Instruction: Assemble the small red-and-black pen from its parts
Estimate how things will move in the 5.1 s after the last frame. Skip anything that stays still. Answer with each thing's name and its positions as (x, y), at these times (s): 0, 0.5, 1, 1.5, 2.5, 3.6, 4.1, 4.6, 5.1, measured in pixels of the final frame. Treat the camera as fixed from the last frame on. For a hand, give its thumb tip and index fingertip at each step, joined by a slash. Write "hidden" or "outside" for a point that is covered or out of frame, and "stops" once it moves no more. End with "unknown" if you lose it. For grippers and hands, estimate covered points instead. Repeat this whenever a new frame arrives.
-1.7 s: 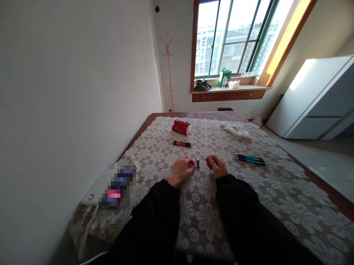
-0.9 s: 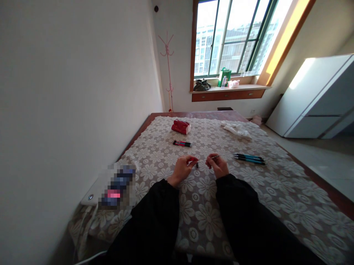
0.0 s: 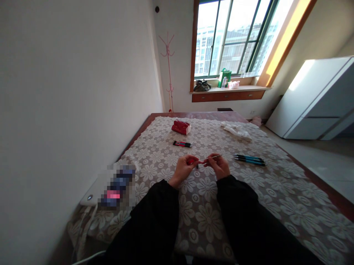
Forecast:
right hand: (209, 157)/(209, 157) (207, 158)/(208, 159) (207, 159)/(208, 159) (208, 158)/(209, 158) (201, 163)/(202, 163) (208, 159)/(208, 159) (209, 157)/(210, 160) (208, 158)/(209, 161) (206, 159)/(206, 161)

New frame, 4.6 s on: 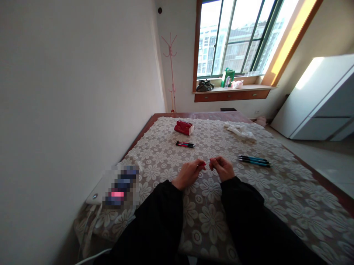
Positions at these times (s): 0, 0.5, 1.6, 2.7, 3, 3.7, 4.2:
red pen barrel: (201, 166) (201, 166) (193, 158) (196, 162) (197, 162) stops
black pen grip and tip: hidden hidden (200, 162) (220, 155) (213, 158) (206, 163) (207, 162)
left hand: (204, 166)/(206, 165) (203, 166)/(205, 164) (192, 157)/(194, 156) (198, 164)/(200, 162) (198, 164)/(201, 162) (203, 166)/(204, 163) (202, 165)/(204, 163)
right hand: (211, 159)/(212, 163) (210, 160)/(209, 162) (200, 170)/(197, 164) (221, 155)/(225, 153) (214, 157)/(218, 155) (208, 161)/(210, 162) (209, 160)/(207, 163)

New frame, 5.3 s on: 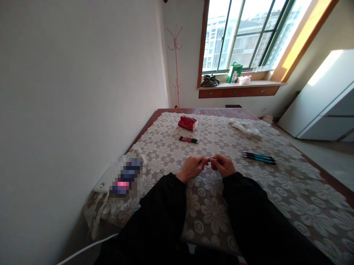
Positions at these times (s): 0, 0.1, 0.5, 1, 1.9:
black pen grip and tip: (210, 160) (210, 161) (210, 160) (209, 159) (217, 156)
right hand: (209, 159)/(210, 163) (209, 158)/(214, 166) (208, 161)/(207, 163) (210, 158)/(209, 161) (221, 153)/(215, 153)

